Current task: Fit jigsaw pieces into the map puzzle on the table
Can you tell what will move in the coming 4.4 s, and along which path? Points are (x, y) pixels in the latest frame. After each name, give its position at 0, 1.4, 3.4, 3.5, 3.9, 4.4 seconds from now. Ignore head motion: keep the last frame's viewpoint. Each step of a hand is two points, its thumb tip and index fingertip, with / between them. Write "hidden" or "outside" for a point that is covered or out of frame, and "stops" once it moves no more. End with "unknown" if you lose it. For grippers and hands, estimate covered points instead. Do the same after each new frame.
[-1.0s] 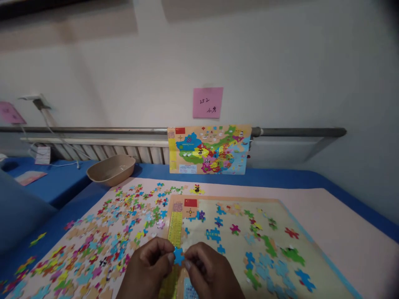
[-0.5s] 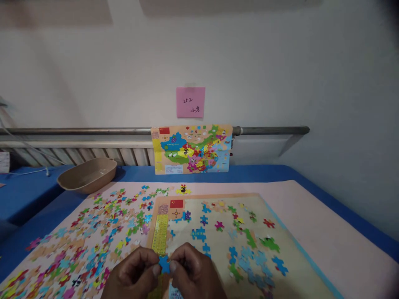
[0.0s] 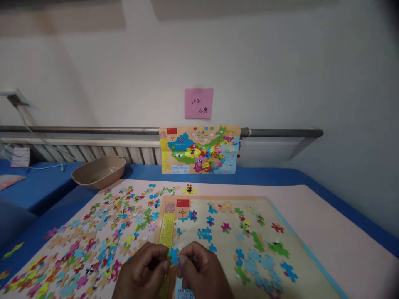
right hand: (177, 256)/(179, 263) (174, 257)/(178, 266) (177, 262)/(178, 263) (176, 263)/(179, 262) (177, 256)/(179, 259) (182, 248)/(178, 249)

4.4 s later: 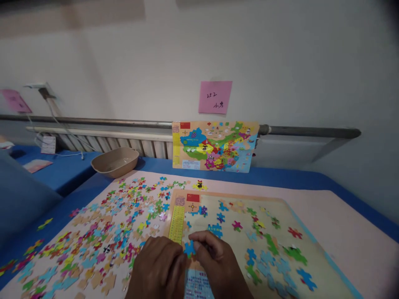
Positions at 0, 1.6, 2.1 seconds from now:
right hand: (194, 241)/(189, 241) (195, 260)/(187, 244) (195, 256)/(187, 246)

